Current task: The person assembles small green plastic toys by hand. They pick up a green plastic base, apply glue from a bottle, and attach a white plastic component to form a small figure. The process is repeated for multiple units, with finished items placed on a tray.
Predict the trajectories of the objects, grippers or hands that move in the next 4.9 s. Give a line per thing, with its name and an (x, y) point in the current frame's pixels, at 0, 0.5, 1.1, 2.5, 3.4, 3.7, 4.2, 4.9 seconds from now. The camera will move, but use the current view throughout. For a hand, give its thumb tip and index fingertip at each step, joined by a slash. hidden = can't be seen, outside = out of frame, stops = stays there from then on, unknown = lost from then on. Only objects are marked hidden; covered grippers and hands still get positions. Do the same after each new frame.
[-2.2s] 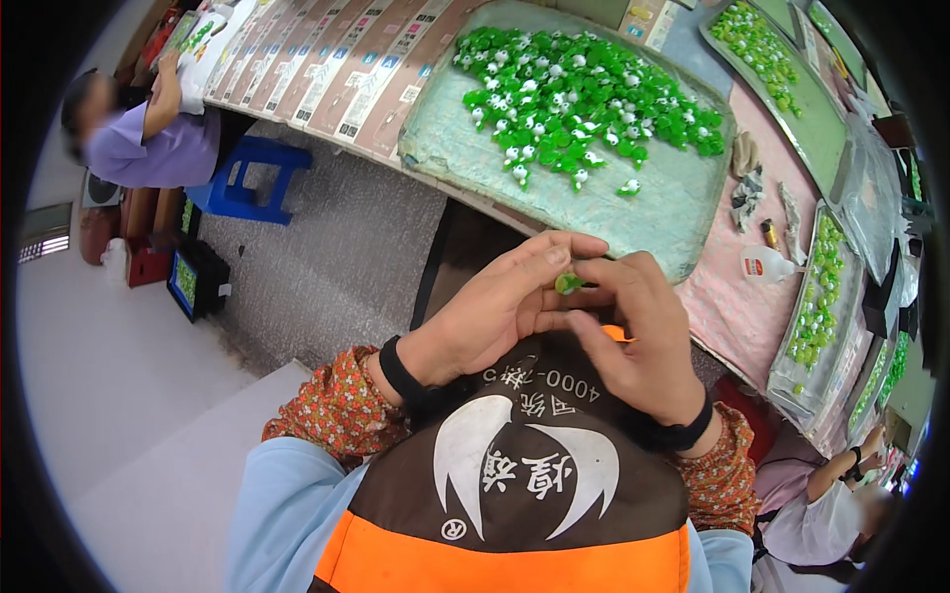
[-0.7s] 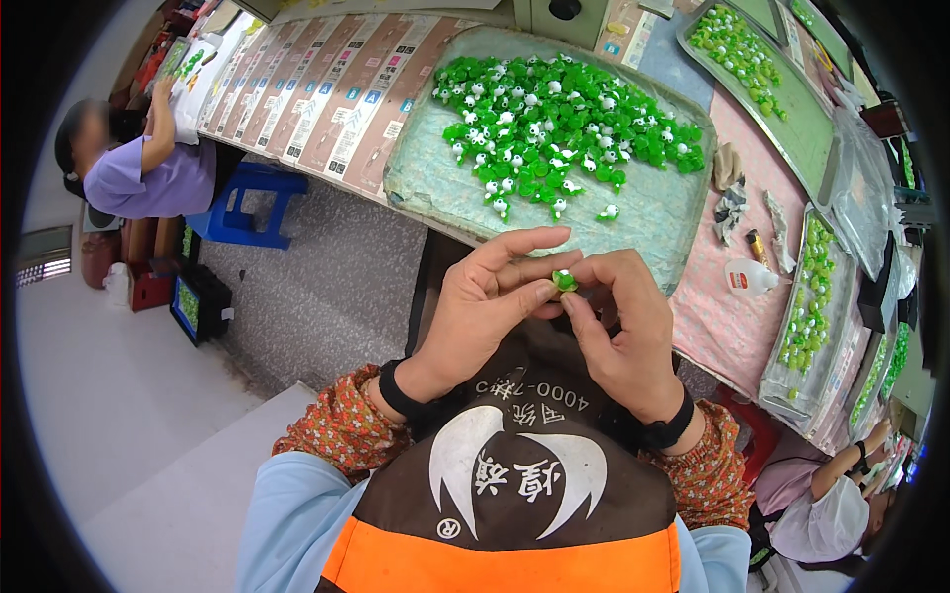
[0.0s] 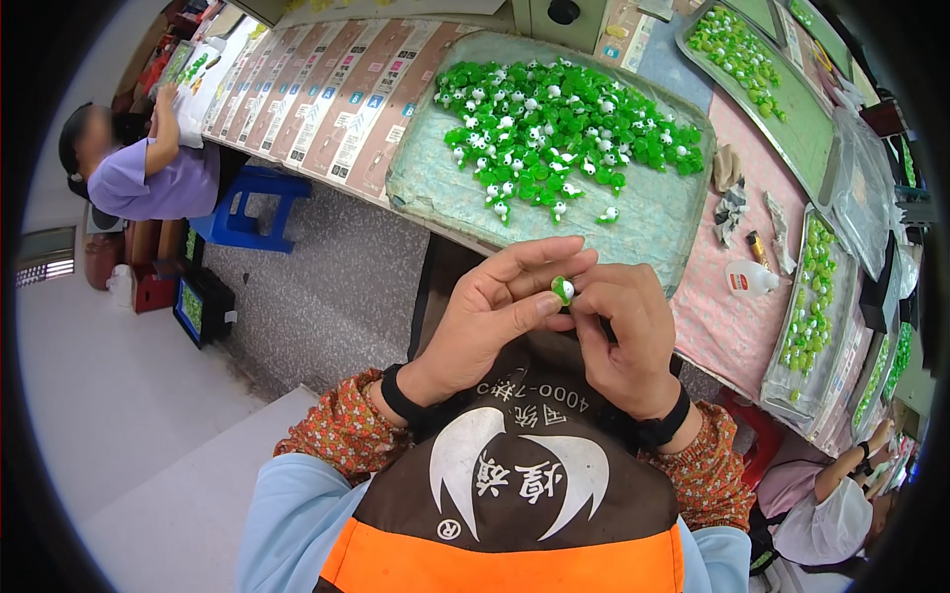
small green and white plastic toy: (563, 291) (552, 289) (549, 285) (561, 281) (561, 296) (558, 309) (553, 324) (550, 341)
left hand: (553, 297)/(572, 241) (547, 275)/(576, 247) (539, 266)/(571, 243) (549, 287)/(574, 251) (545, 296)/(556, 281) (543, 306)/(546, 295) (542, 320)/(541, 305) (543, 331)/(543, 318)
right hand: (583, 310)/(585, 297) (577, 304)/(566, 281) (593, 289)/(586, 273) (580, 295)/(589, 275) (578, 312)/(585, 297) (574, 324)/(582, 309) (575, 342)/(577, 328) (567, 358)/(570, 338)

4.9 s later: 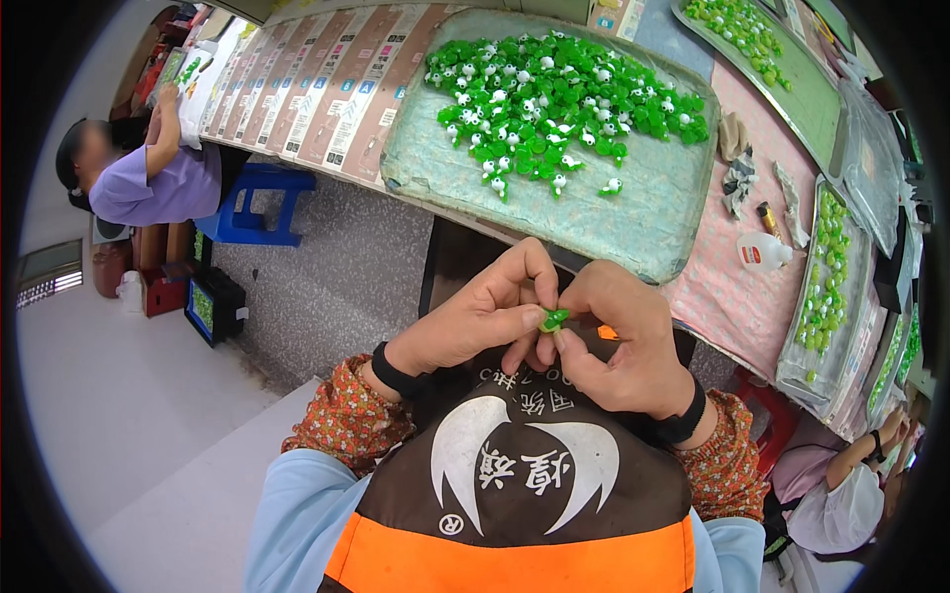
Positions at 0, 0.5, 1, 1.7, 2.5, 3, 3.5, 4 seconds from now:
small green and white plastic toy: (554, 320) (553, 324) (551, 326) (549, 322) (546, 320) (548, 316) (544, 292) (555, 281)
left hand: (545, 310)/(546, 296) (545, 312)/(541, 301) (545, 305)/(549, 300) (546, 302)/(546, 296) (544, 301)/(543, 291) (547, 293)/(544, 290) (531, 264)/(543, 274) (540, 265)/(550, 268)
right hand: (572, 338)/(574, 316) (574, 339)/(569, 317) (568, 341)/(567, 322) (569, 339)/(562, 322) (570, 338)/(570, 325) (571, 333)/(568, 317) (559, 307)/(566, 278) (572, 296)/(576, 277)

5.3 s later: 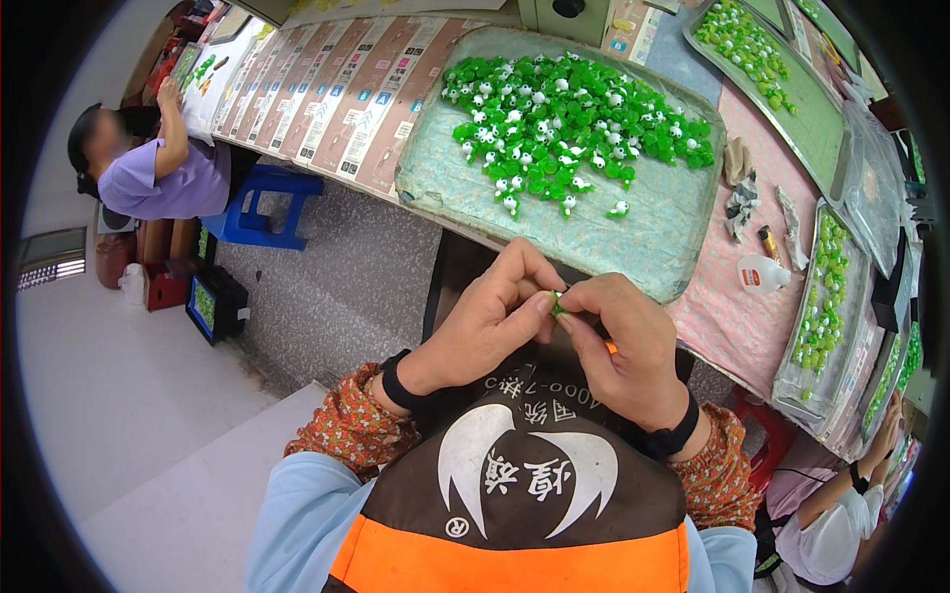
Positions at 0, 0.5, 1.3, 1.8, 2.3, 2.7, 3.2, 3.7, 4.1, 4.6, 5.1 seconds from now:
small green and white plastic toy: (555, 302) (564, 295) (565, 296) (567, 301) (562, 292) (560, 293) (561, 302) (566, 308) (569, 316) stops
left hand: (550, 300)/(552, 288) (547, 297)/(556, 276) (557, 312)/(563, 278) (553, 309)/(554, 281) (559, 306)/(564, 266) (560, 311)/(552, 279) (560, 319)/(557, 290) (562, 326)/(562, 297) (562, 336)/(562, 302) (568, 342)/(567, 308) (559, 334)/(564, 304)
right hand: (572, 320)/(576, 300) (582, 311)/(583, 292) (583, 309)/(586, 293) (586, 309)/(585, 292) (581, 295)/(579, 292) (581, 293)/(578, 289) (577, 296)/(574, 300) (585, 297)/(579, 306) (586, 306)/(585, 315) (586, 313)/(585, 316) (673, 319)/(669, 311)

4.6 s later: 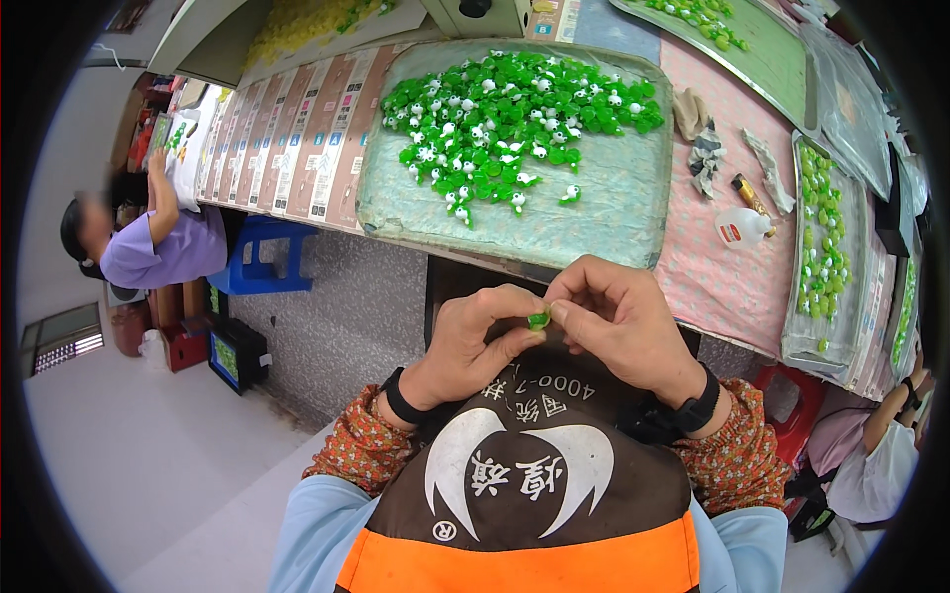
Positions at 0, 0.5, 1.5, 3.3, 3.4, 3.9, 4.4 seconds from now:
small green and white plastic toy: (539, 319) (540, 312) (526, 299) stops
white glue bottle with red label: (742, 227) (742, 227) (713, 286) (605, 369) (600, 366) stops
left hand: (542, 338)/(533, 305) (535, 332)/(531, 301) (530, 317)/(519, 286) (523, 323)/(515, 291) stops
right hand: (551, 307)/(553, 310) (649, 296)/(643, 288) (699, 303)/(711, 256) (584, 379)/(599, 340) (583, 376)/(596, 339) (581, 374)/(595, 337) (580, 369)/(593, 336)

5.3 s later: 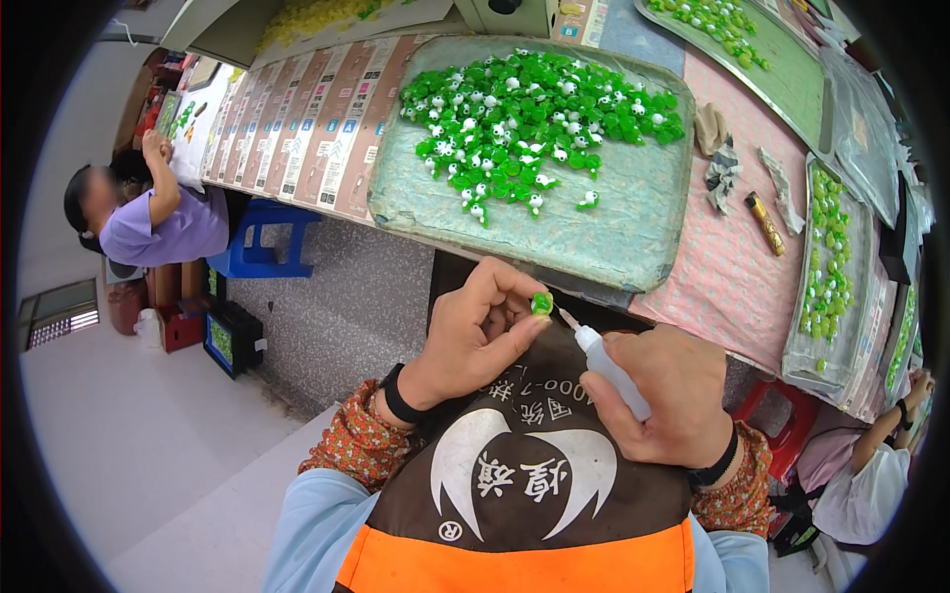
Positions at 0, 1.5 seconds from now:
white glue bottle with red label: (613, 374) (752, 245)
right hand: (594, 379)/(611, 346) (746, 252)/(772, 210)

